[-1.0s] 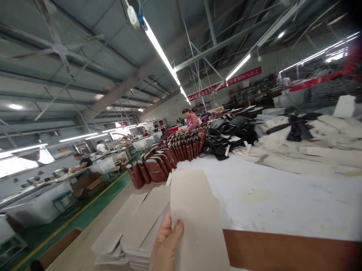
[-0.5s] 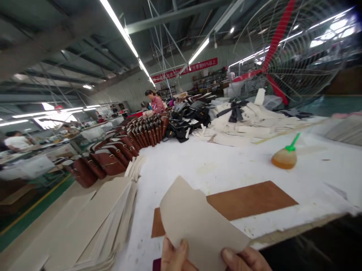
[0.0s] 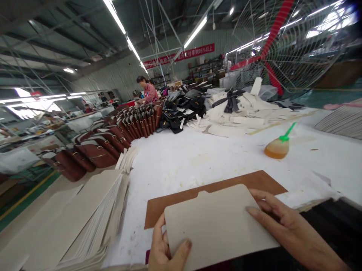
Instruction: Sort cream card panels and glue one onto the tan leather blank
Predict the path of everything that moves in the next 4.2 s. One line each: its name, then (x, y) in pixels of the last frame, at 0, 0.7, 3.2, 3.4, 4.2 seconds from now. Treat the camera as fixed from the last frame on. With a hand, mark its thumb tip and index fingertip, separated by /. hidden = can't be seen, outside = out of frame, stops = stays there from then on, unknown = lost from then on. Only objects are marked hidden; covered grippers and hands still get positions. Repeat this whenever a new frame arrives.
cream card panel: (216, 226) (213, 219) (216, 215) stops
glue bottle with green nozzle: (277, 148) (277, 148) hidden (270, 197) (232, 190)
left hand: (188, 232)/(163, 212) (181, 225)/(170, 206) (241, 250)/(227, 220) (242, 248)/(226, 220) (237, 242)/(226, 221)
right hand: (246, 207)/(241, 194) (239, 199)/(237, 194) unknown

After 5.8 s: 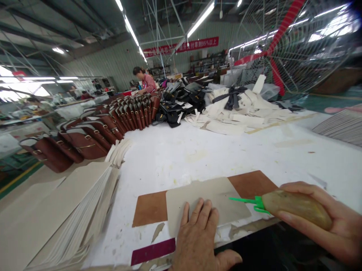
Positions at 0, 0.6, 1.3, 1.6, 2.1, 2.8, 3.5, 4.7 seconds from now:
glue bottle with green nozzle: hidden (278, 197) (274, 193) (263, 190) (270, 188) (260, 185) (237, 194) (204, 193)
left hand: (240, 261)/(219, 211) (226, 243)/(214, 218) (224, 242)/(214, 217) (225, 243)/(214, 218) (224, 242)/(214, 219) (223, 241)/(214, 217) (180, 237)/(183, 228) (177, 235)/(178, 226)

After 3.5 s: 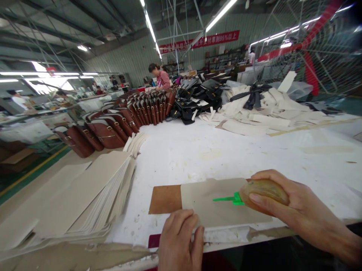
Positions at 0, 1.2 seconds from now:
glue bottle with green nozzle: (262, 195) (223, 189)
right hand: (247, 192)/(251, 186) (213, 188)/(217, 182)

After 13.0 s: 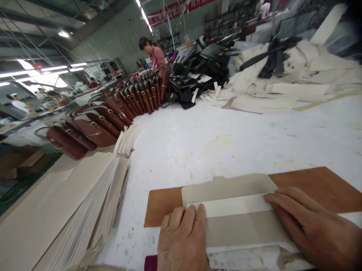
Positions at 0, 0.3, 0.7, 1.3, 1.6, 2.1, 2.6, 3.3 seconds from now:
cream card panel: (233, 211) (232, 210) (231, 209) (231, 209) (234, 211) (232, 212) (217, 174) (191, 137)
narrow white strip: (227, 205) (229, 205) (229, 205) (228, 204) (232, 206) (231, 207) (215, 171) (191, 136)
left hand: (192, 224)/(201, 205) (232, 256)/(218, 206) (215, 232)/(217, 205) (221, 253)/(196, 215) (205, 253)/(194, 237) (187, 246)/(184, 224) unknown
right hand: (281, 205)/(265, 197) (294, 223)/(257, 196) (292, 235)/(248, 201) (307, 237)/(271, 203) (302, 216)/(279, 203) (286, 220)/(275, 198) (264, 161)/(252, 152) (215, 132)/(216, 130)

